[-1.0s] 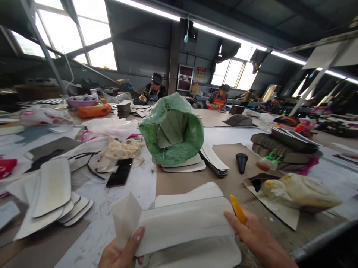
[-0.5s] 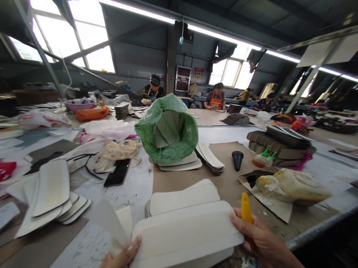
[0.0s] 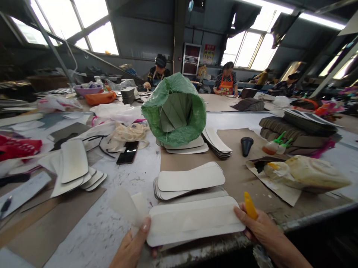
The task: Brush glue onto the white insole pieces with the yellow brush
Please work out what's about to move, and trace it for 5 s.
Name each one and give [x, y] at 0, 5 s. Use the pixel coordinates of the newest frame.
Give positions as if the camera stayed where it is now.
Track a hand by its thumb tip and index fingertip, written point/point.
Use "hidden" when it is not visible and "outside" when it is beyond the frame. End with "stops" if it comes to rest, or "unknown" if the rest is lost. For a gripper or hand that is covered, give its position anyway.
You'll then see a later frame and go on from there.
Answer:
yellow-handled glue brush: [251, 208] [293, 161]
white insole piece: [195, 220] [219, 201]
right hand: [234, 206]/[239, 221] [284, 159]/[287, 161]

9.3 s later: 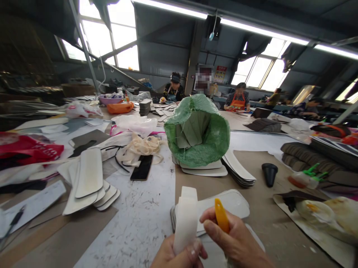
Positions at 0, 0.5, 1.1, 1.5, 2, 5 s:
yellow-handled glue brush: [222, 217] [253, 227] [218, 208] [196, 204] [194, 204] hidden
bunch of thin white strips: hidden hidden [157, 214] [168, 208] [169, 205] hidden
thin white strip: hidden [232, 210] [208, 218] [210, 219] [215, 218] hidden
right hand: [208, 219]/[208, 226] [228, 218]/[233, 235] [212, 214]/[222, 226] [198, 217]/[202, 218] [195, 215]/[197, 215] unknown

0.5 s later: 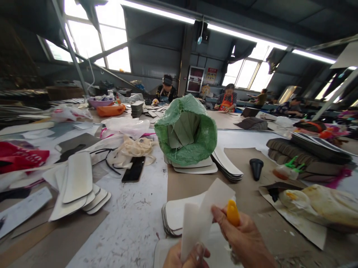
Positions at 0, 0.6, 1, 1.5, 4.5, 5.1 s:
yellow-handled glue brush: [233, 214] [204, 201] [186, 199] [184, 200] hidden [262, 235]
bunch of thin white strips: hidden [147, 212] [159, 206] [159, 202] hidden hidden
white insole piece: [197, 206] [197, 206] [197, 206] [197, 206] hidden [205, 263]
thin white strip: [215, 201] [195, 211] [199, 212] [204, 211] hidden [205, 261]
right hand: [212, 208]/[217, 224] [199, 207]/[208, 217] [187, 212]/[192, 212] [185, 210]/[187, 210] unknown

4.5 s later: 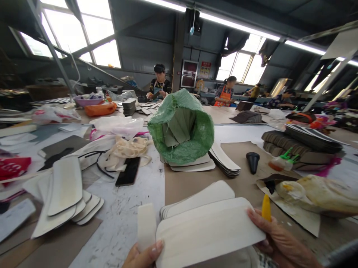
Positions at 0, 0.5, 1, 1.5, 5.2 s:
yellow-handled glue brush: hidden [261, 230] [223, 198] [195, 202] [224, 238]
white insole piece: hidden [206, 262] [201, 253] stops

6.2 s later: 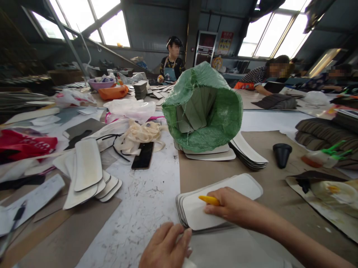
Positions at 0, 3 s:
yellow-handled glue brush: [211, 200] [258, 198]
left hand: [184, 241]/[189, 229] [181, 228]/[191, 217]
right hand: [207, 209]/[213, 214] [266, 201]/[256, 189]

